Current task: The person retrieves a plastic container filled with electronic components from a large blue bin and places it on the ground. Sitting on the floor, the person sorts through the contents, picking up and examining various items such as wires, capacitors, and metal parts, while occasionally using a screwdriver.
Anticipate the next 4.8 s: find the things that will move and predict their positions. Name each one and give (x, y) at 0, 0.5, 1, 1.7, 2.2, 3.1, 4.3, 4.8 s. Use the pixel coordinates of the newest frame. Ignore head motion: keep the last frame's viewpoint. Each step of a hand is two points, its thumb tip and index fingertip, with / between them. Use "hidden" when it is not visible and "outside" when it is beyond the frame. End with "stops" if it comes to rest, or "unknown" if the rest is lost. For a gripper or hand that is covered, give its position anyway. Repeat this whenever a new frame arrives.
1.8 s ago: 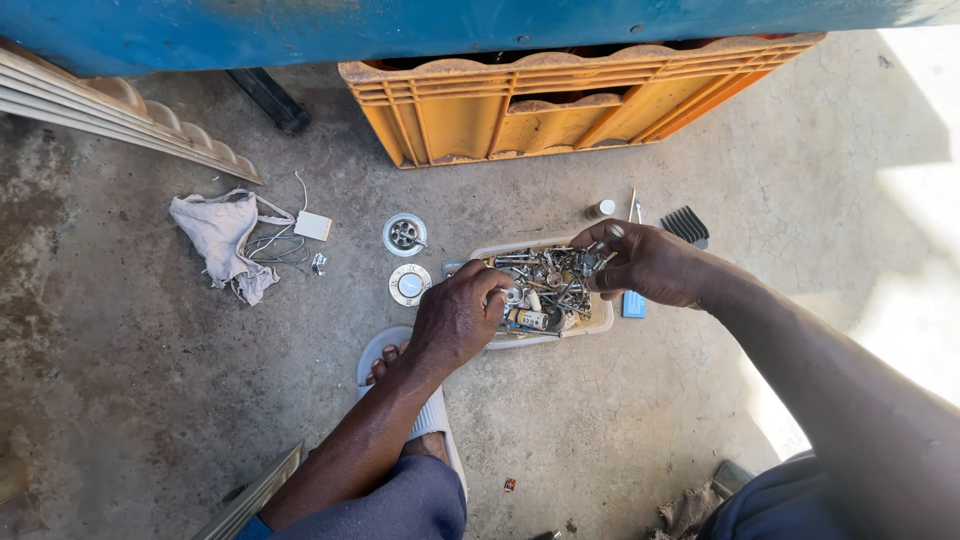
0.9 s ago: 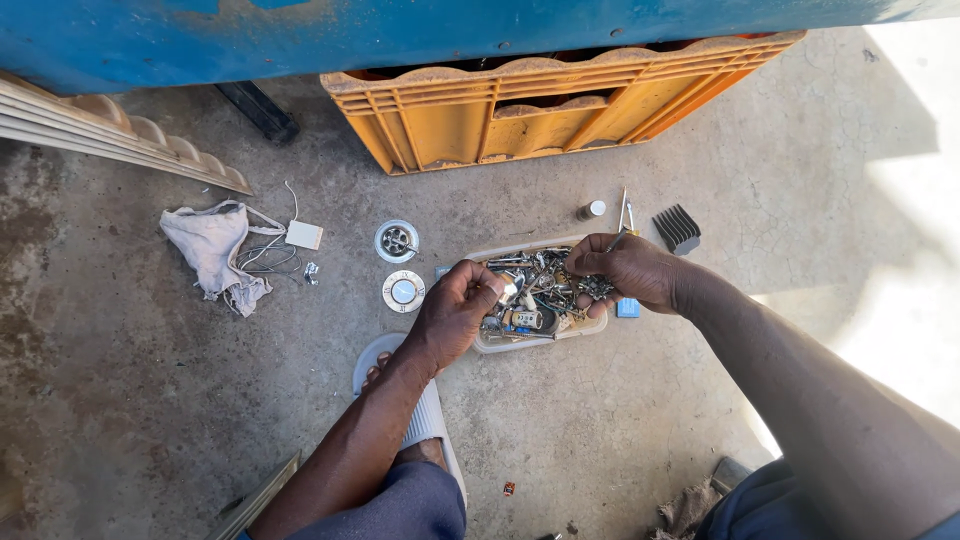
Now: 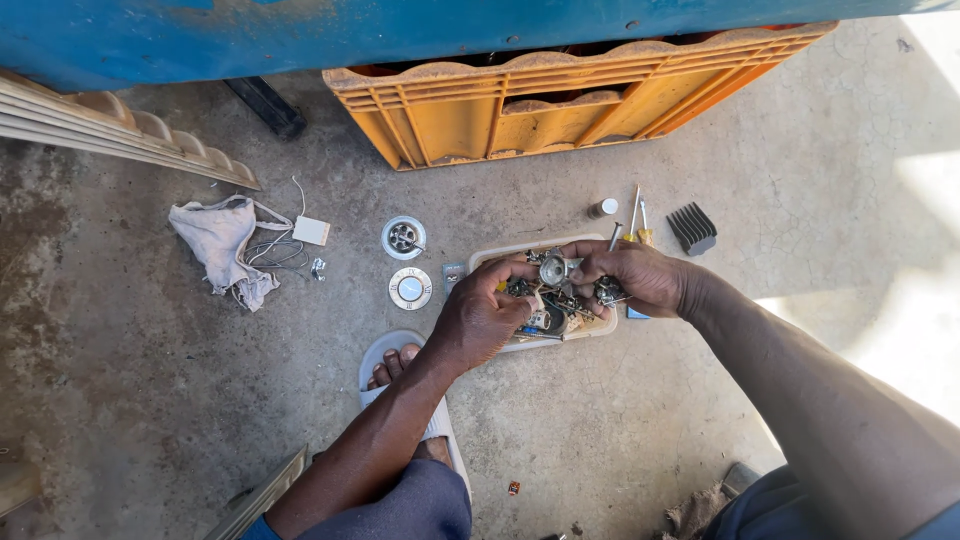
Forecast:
star-shaped chrome tap handle: (554, 270) (543, 285) (376, 245) (360, 262) stops
magnetic clump of screws with a long nail: (607, 291) (599, 298) (591, 290) (596, 279) (600, 281) (606, 284) hidden (668, 268)
left hand: (530, 304)/(541, 271) (546, 311)/(556, 256) (397, 252)/(371, 226) (474, 283)/(477, 276) (527, 321)/(546, 282) (478, 274)/(494, 248) (484, 290)/(507, 260) (517, 320)/(522, 318)
right hand: (573, 281)/(554, 275) (569, 289)/(555, 292) (559, 272)/(550, 272) (571, 256)/(565, 262) (572, 312)/(595, 315) (574, 267)/(591, 279) (588, 269)/(589, 274) (646, 256)/(660, 260)

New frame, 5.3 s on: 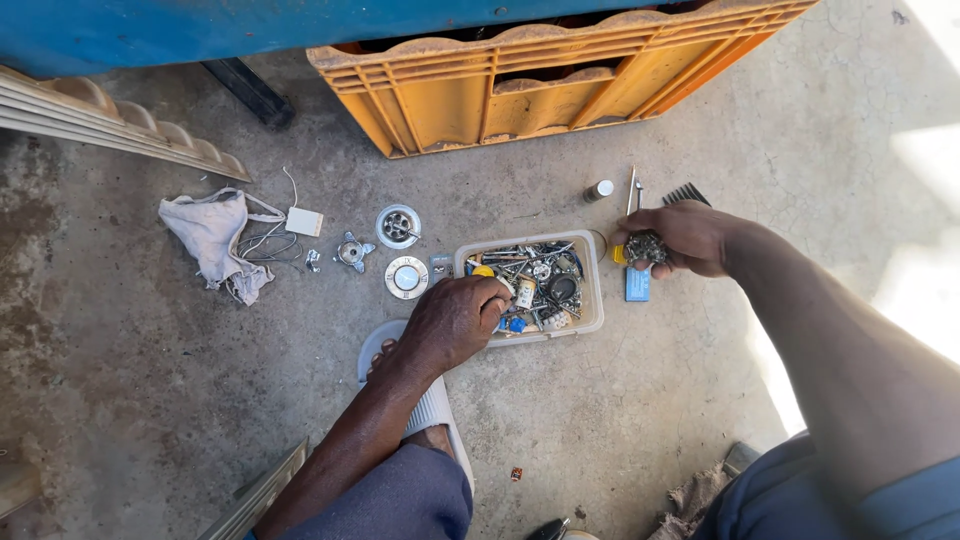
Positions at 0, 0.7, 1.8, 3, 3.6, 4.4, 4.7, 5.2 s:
magnetic clump of screws with a long nail: (645, 249) (584, 229) (573, 277) hidden hidden (569, 280) (566, 275) (563, 287)
short silver metal cylinder: (492, 315) (492, 315) hidden (495, 310) (491, 277) (533, 261) (534, 264) (530, 270)
left hand: (502, 294)/(511, 301) (462, 278)/(485, 268) (494, 312)/(502, 299) (498, 332)/(502, 309) (494, 282)/(514, 267) (500, 274)/(513, 262) stops
right hand: (619, 220)/(615, 245) (590, 197)/(572, 212) (539, 259)/(551, 266) (543, 294)/(551, 294) (530, 291)/(528, 282) (540, 265)/(533, 271) (546, 259)/(531, 262) (541, 278)/(519, 268)

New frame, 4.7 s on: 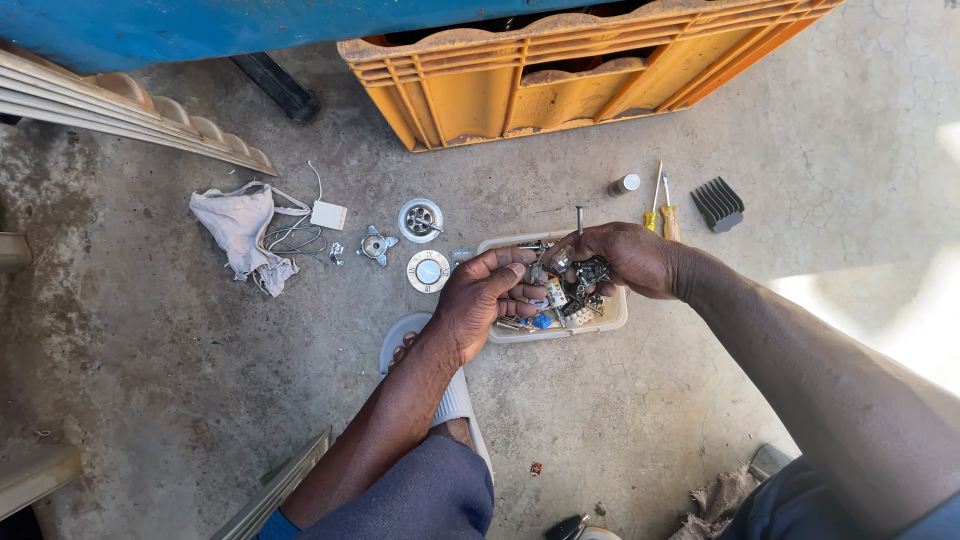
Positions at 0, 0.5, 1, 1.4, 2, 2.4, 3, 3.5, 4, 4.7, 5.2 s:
magnetic clump of screws with a long nail: (591, 272) (588, 284) (593, 292) (628, 240) (617, 246) (610, 250) (557, 203) (553, 220) stops
short silver metal cylinder: (558, 260) (554, 266) (549, 266) (603, 213) (621, 210) hidden hidden hidden (619, 211) stops
bunch of wire rings: (535, 274) (536, 274) (526, 276) (508, 272) (502, 274) (506, 278) (489, 290) (476, 293) (471, 290) (475, 307) (475, 307)
left hand: (522, 270)/(533, 258) (528, 273)/(531, 259) (533, 285)/(529, 262) (526, 280)/(522, 262) (515, 281)/(511, 263) (498, 275)/(504, 256) (485, 269)/(492, 259) (472, 265)/(477, 265) (465, 262)/(471, 262) (481, 274)/(478, 272) (481, 274)/(477, 270)
right hand: (571, 255)/(555, 258) (565, 274)/(543, 264) (548, 283)/(536, 264) (599, 228)/(597, 220) (631, 214)/(647, 212) (594, 227)/(583, 236) (554, 192)/(547, 183) (567, 222)/(564, 200) (529, 297)/(521, 275) (525, 286)/(513, 263) (534, 292)/(524, 285)

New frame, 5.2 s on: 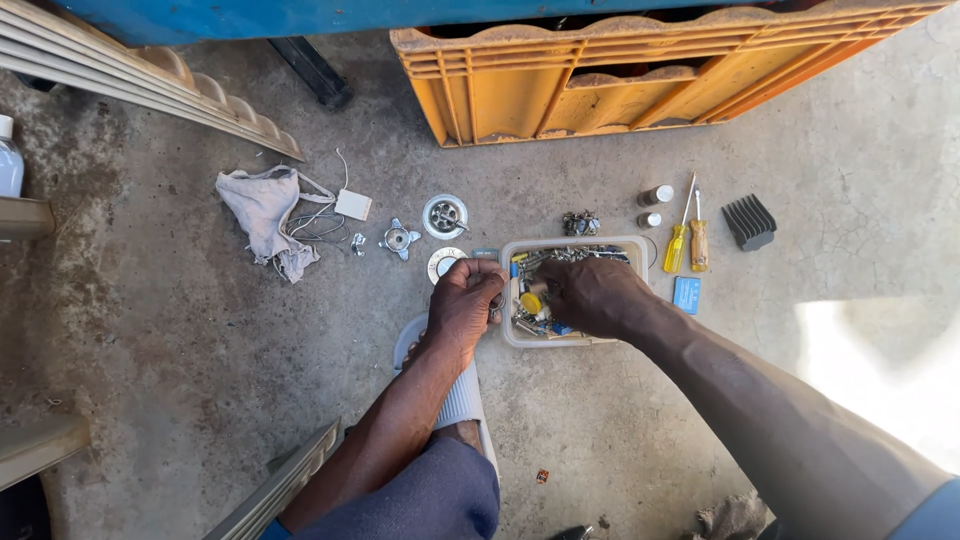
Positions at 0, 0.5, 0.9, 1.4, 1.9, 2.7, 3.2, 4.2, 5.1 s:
yellow plastic cap: (530, 303) (530, 303) (530, 303) (530, 303) (530, 303) (530, 303) (530, 303) (586, 273) (587, 275)
small wooden peg piece: hidden hidden (534, 293) (534, 293) (539, 297) (528, 258) (561, 201) stops
bunch of wire rings: (495, 306) (493, 304) (491, 305) hidden hidden hidden hidden (498, 282) (451, 265)
left hand: (504, 273)/(499, 269) (499, 273)/(497, 272) (496, 273)/(494, 271) (508, 281)/(512, 272) (526, 289)/(525, 290) (502, 253)/(513, 261) (531, 171)/(534, 169) (493, 272)/(507, 244) (423, 254)/(439, 234)
right hand: (556, 296)/(546, 288) (541, 287)/(534, 268) (550, 303)/(560, 282) (558, 285)/(566, 286) (577, 290)/(571, 286) (571, 286)/(578, 284) (573, 287)/(573, 286) (560, 296)/(543, 287) (570, 296)/(558, 284)

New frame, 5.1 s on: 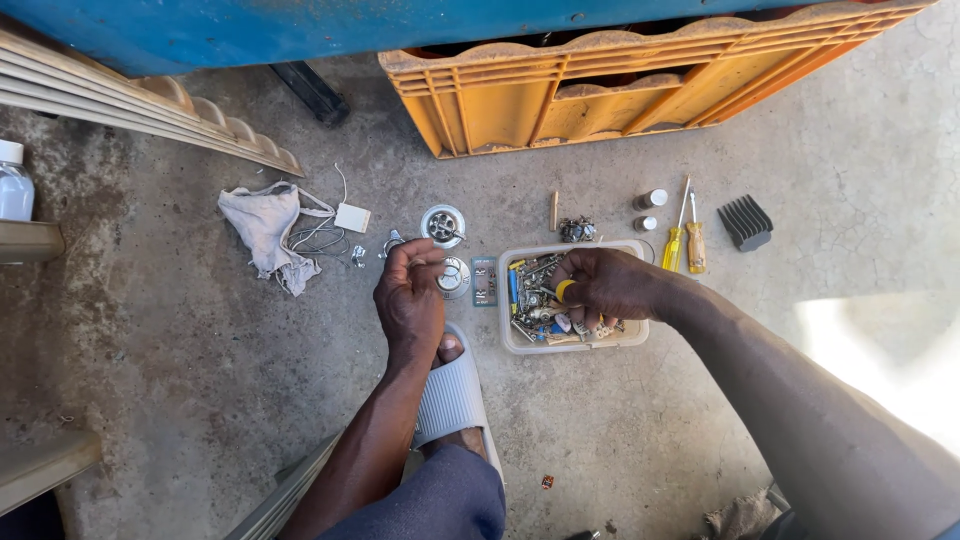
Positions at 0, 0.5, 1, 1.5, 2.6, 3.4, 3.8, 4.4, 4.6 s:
yellow plastic cap: (566, 291) (582, 279) (567, 272) (568, 288) (892, 278) (948, 269) outside stops
clear round lens: hidden hidden (524, 281) (528, 298) (833, 287) (870, 270) (887, 254) stops
left hand: (421, 266)/(435, 245) (488, 290)/(487, 247) (513, 277)/(515, 254) (512, 274)/(511, 264) (524, 298)/(539, 288) stops
right hand: (567, 304)/(555, 291) (567, 303)/(567, 297) (544, 286)/(537, 277) (532, 307)/(535, 276) (829, 304)/(831, 283) (864, 290)/(869, 265) (882, 275)/(891, 252) stops

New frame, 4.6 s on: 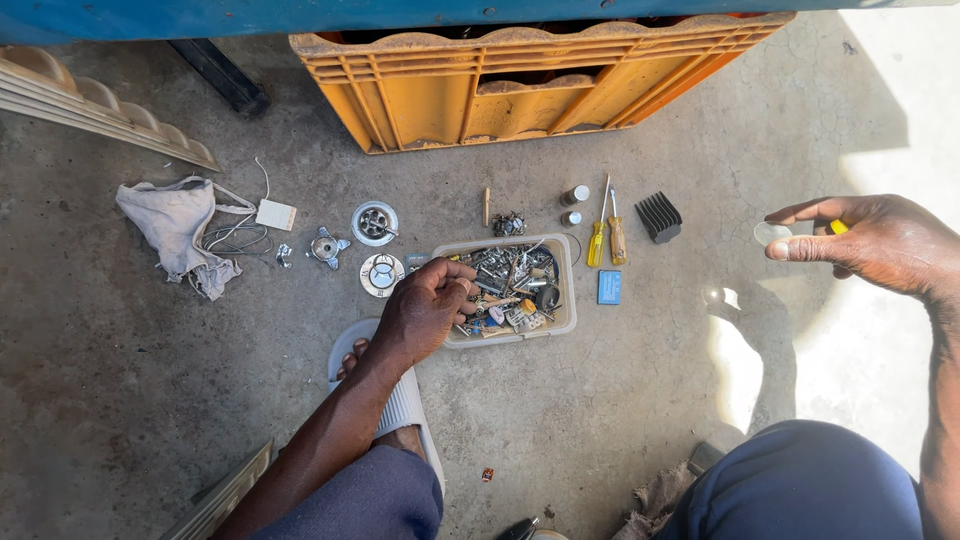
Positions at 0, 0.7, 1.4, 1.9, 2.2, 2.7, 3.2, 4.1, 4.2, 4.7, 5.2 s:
yellow plastic cap: (838, 226) (649, 247) (592, 263) (555, 267) (529, 267) (532, 257) (535, 247) (567, 253) (571, 254) (590, 258) (604, 239)
clear round lens: (773, 234) (608, 254) (564, 269) (527, 271) hidden hidden hidden hidden hidden hidden hidden
small keys on a ring: hidden hidden hidden hidden hidden hidden (510, 255) (510, 273) (509, 274) (562, 273) (584, 247)
left hand: (461, 288)/(475, 279) (458, 286)/(473, 278) (492, 298)/(488, 283) (456, 297)/(470, 286) (442, 297)/(461, 287) (438, 297)/(459, 290) (439, 287)/(460, 280) (499, 291)/(512, 305) (490, 290)/(512, 299) (493, 316)/(516, 314) (463, 300)/(481, 292)
right hand: (766, 251)/(773, 232) (609, 276)/(604, 239) (555, 282)/(561, 262) (523, 287)/(523, 265) (508, 281)/(507, 279) (490, 276)/(499, 278) (505, 254)/(506, 250) (524, 241)/(523, 254) (522, 240)/(523, 255) (585, 245)/(578, 249) (608, 226)/(608, 230)

